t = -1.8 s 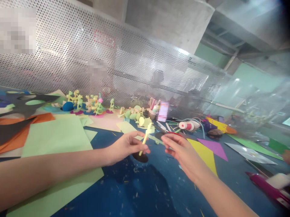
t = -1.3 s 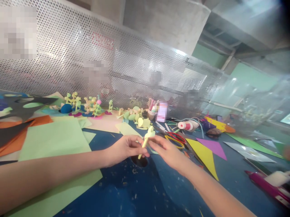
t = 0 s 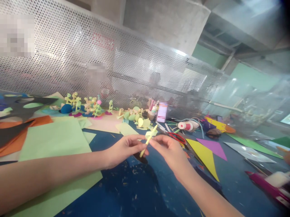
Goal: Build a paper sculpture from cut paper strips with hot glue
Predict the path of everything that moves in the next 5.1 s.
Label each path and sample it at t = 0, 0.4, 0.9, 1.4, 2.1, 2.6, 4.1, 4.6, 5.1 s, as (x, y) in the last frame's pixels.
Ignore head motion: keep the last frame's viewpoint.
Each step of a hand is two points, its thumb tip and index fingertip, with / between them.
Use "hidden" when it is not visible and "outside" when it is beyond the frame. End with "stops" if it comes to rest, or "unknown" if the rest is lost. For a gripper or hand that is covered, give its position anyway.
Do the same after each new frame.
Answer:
yellow paper stem sculpture with black round base: (147, 144) (147, 143) (146, 142) (143, 139) (146, 139) (147, 141) (147, 143) (147, 141) (151, 148)
long light green paper strip: (150, 136) (150, 135) (150, 136) (160, 151) (164, 151) (164, 155) (163, 156) (164, 156) (163, 148)
dark blue hot glue gun: (199, 171) (199, 171) (199, 171) (199, 171) (201, 168) (197, 155) (193, 150) (218, 145) hidden
left hand: (147, 146)/(151, 140) (147, 146)/(149, 139) (147, 147)/(150, 142) (144, 140)/(145, 142) (145, 140)/(147, 142) (147, 142)/(150, 146) (147, 145)/(151, 145) (147, 143)/(150, 145) (153, 150)/(156, 154)
right hand: (150, 140)/(150, 144) (150, 139)/(151, 143) (148, 141)/(149, 145) (191, 154)/(191, 149) (202, 171)/(200, 163) (184, 168)/(179, 176) (179, 159)/(181, 179) (196, 155)/(191, 164) (171, 152)/(166, 144)

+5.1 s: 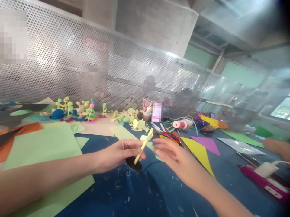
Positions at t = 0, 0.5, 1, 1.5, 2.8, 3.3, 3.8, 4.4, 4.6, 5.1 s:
yellow paper stem sculpture with black round base: (142, 149) (144, 151) (144, 150) (144, 150) (136, 142) (142, 150) (131, 157) (146, 159) (146, 152) (142, 149)
long light green paper strip: (153, 149) (150, 142) (150, 140) (147, 139) (149, 144) (143, 163) (137, 175) (153, 148) (154, 144) (152, 142)
left hand: (143, 151)/(147, 154) (143, 153)/(147, 142) (143, 151)/(148, 143) (143, 153)/(147, 148) (138, 144)/(136, 142) (136, 155)/(139, 151) (136, 166)/(136, 153) (138, 159)/(136, 147) (139, 156)/(141, 139) (138, 153)/(143, 142)
right hand: (162, 152)/(157, 145) (155, 145)/(153, 144) (155, 146)/(153, 145) (152, 145)/(151, 144) (157, 153)/(156, 149) (146, 170)/(145, 176) (143, 166)/(136, 170) (143, 142)/(146, 150) (145, 143)/(145, 153) (154, 139)/(152, 155)

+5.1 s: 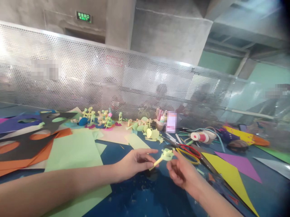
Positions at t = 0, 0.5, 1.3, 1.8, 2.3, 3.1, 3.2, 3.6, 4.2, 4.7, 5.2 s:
yellow paper stem sculpture with black round base: (159, 161) (163, 171) (153, 154) (154, 154) (154, 154) (154, 153) (154, 153) (151, 148) (154, 151) (142, 167) (157, 157)
long light green paper strip: (168, 154) (171, 159) (161, 151) (160, 153) (160, 154) (160, 154) (160, 153) (158, 151) (158, 158) (147, 170) (165, 150)
left hand: (155, 166)/(159, 153) (156, 174)/(163, 160) (152, 159)/(154, 153) (153, 159)/(154, 158) (153, 159)/(154, 157) (153, 159)/(154, 146) (153, 158)/(154, 144) (149, 152)/(153, 145) (151, 156)/(153, 155) (154, 173)/(158, 169) (153, 161)/(155, 150)
right hand: (170, 152)/(170, 170) (169, 154)/(170, 165) (168, 153)/(165, 156) (164, 155)/(161, 154) (161, 159)/(159, 155) (161, 160)/(159, 154) (161, 160)/(159, 154) (162, 159)/(160, 157) (169, 174)/(157, 176) (151, 162)/(151, 167) (160, 151)/(162, 152)

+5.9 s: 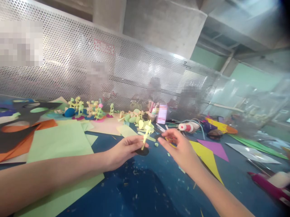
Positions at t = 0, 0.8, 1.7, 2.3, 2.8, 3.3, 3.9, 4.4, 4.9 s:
yellow paper stem sculpture with black round base: (145, 139) (146, 141) (145, 141) (145, 141) (146, 141) (147, 140) stops
left hand: (144, 143)/(147, 142) (145, 146)/(147, 142) (145, 143)/(149, 147) (145, 144)/(148, 148) (145, 143)/(146, 138) (146, 144)/(146, 135) (146, 148)/(146, 139) stops
right hand: (161, 139)/(163, 138) (152, 144)/(150, 144) (151, 141)/(147, 140) (151, 142)/(148, 139) (152, 143)/(149, 139) (152, 144)/(151, 142) (151, 149)/(149, 146) (153, 146)/(149, 143) (152, 146)/(150, 141)

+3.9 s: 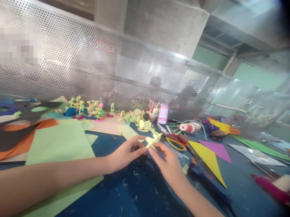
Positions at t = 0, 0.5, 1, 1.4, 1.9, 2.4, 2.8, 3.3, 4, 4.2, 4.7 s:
yellow paper stem sculpture with black round base: (150, 144) (149, 144) (149, 142) (148, 143) (149, 144) (148, 143) (147, 139) (144, 138) (147, 146) (133, 151) (152, 150)
long light green paper strip: (151, 143) (151, 142) (153, 141) (149, 141) (149, 143) (149, 143) (148, 144) (145, 144) (142, 155) (137, 156) (149, 150)
left hand: (146, 148)/(147, 140) (147, 149)/(148, 141) (146, 148)/(148, 141) (146, 148)/(147, 150) (146, 148)/(149, 150) (145, 147)/(147, 150) (143, 144)/(145, 141) (141, 142)/(142, 140) (144, 149)/(147, 148) (146, 157)/(149, 157) (146, 154)/(145, 152)
right hand: (151, 149)/(149, 147) (154, 147)/(150, 143) (153, 147)/(150, 142) (150, 150)/(149, 147) (151, 150)/(149, 147) (151, 150)/(150, 148) (151, 151)/(146, 148) (155, 155)/(147, 154) (149, 156)/(141, 161) (142, 148)/(143, 155) (147, 142)/(145, 142)

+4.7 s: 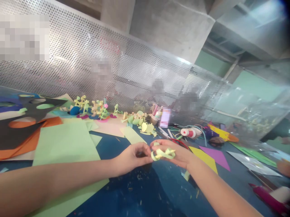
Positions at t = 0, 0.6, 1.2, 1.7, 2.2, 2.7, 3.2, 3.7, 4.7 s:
yellow paper stem sculpture with black round base: (158, 156) (153, 147) (151, 144) (153, 146) (153, 146) (154, 148) (154, 146) (151, 144) (153, 146)
long light green paper strip: (155, 156) (154, 147) (151, 146) (153, 145) (153, 143) (155, 146) (155, 145) (151, 143) (153, 146)
left hand: (153, 160)/(151, 157) (151, 153)/(151, 151) (149, 150)/(150, 150) (152, 153)/(151, 150) (150, 151)/(151, 151) (152, 155)/(152, 147) (151, 153)/(151, 149) (151, 150)/(149, 150) (151, 153)/(151, 150)
right hand: (153, 147)/(151, 147) (156, 148)/(156, 152) (154, 155)/(154, 155) (155, 152)/(153, 153) (155, 151)/(154, 152) (154, 152)/(150, 149) (154, 152)/(150, 151) (154, 151)/(151, 149) (158, 153)/(155, 153)

